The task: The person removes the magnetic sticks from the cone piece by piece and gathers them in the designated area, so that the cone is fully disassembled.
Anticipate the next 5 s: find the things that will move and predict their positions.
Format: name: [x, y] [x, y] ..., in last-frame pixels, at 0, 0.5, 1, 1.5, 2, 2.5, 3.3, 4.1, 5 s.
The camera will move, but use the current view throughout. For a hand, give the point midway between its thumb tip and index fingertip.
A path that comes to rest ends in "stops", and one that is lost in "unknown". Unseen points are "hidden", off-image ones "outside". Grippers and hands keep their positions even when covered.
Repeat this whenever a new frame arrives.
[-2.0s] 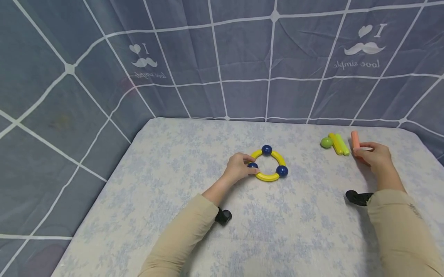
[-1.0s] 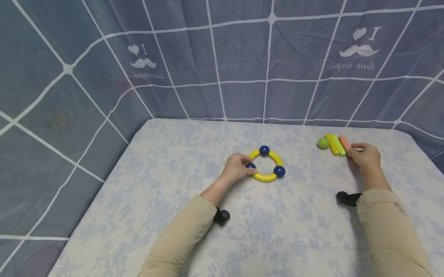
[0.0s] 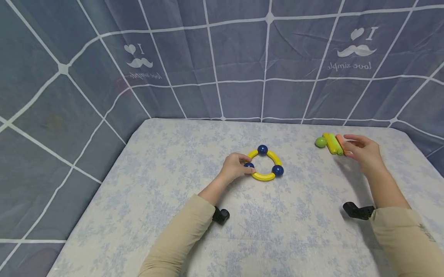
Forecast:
dark blue magnetic ball: [277, 170] [277, 170] [278, 170] [277, 172] [278, 170] [278, 168] [281, 159] [321, 135] [320, 149]
left hand: [252, 165] [258, 169] [259, 177] stops
right hand: [340, 139] [304, 148] [277, 170] [271, 176] [271, 175] [272, 171] [276, 158] [316, 132] [315, 148]

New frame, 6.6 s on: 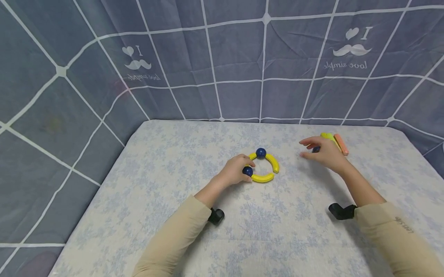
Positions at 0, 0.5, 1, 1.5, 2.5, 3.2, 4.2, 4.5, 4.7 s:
dark blue magnetic ball: [248, 171] [249, 174] [248, 178] stops
dark blue magnetic ball: [261, 153] [260, 154] [253, 156] stops
curved yellow magnetic stick: [263, 179] [262, 181] [259, 181] [260, 183] [267, 187] [282, 172] [295, 140] stops
curved yellow magnetic stick: [273, 162] [270, 158] [266, 159] stops
curved yellow magnetic stick: [252, 157] [251, 159] [247, 163] stops
left hand: [252, 174] [250, 175] [249, 181] stops
right hand: [298, 149] [260, 178] [255, 184] [255, 187] [260, 192] [273, 169] [291, 133] stops

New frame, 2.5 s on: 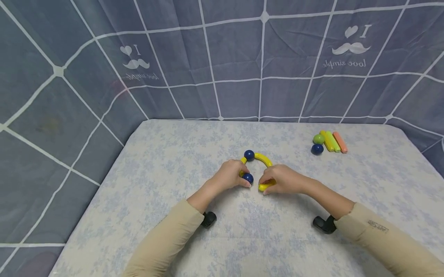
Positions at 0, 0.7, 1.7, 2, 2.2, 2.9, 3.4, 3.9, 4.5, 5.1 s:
curved yellow magnetic stick: [266, 186] [281, 171] [294, 139] [292, 140] [292, 141] [291, 143] [291, 145] [290, 145] [287, 144] hidden
right hand: [259, 191] [272, 168] [290, 132] [289, 133] [289, 134] [288, 138] [287, 139] [287, 139] [283, 138] [275, 141]

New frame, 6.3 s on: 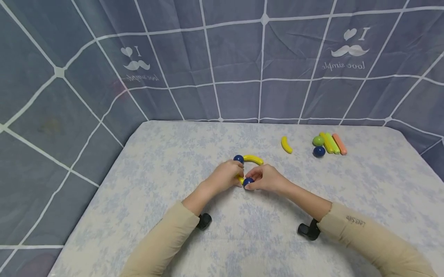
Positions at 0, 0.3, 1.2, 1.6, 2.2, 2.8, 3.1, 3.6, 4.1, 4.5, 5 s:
dark blue magnetic ball: [248, 183] [249, 184] [254, 184] [269, 172] [287, 162] [312, 142] [316, 138] [307, 138] [304, 141] stops
left hand: [241, 182] [241, 183] [241, 184] [241, 180] [238, 161] stops
right hand: [244, 183] [245, 184] [250, 185] [265, 172] [284, 162] [309, 141] [312, 136] [303, 136] [300, 140] stops

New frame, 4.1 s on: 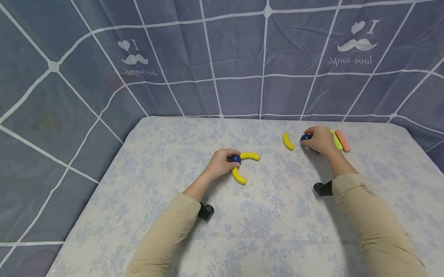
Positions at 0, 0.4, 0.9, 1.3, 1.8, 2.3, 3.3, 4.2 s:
right hand: [302, 137] [304, 137] [305, 137] [306, 137] [301, 135] [275, 140] [240, 156] [244, 156]

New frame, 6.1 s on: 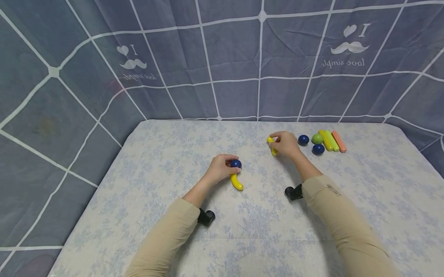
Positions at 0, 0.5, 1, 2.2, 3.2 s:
right hand: [268, 140] [269, 142] [272, 143] [262, 141] [233, 164]

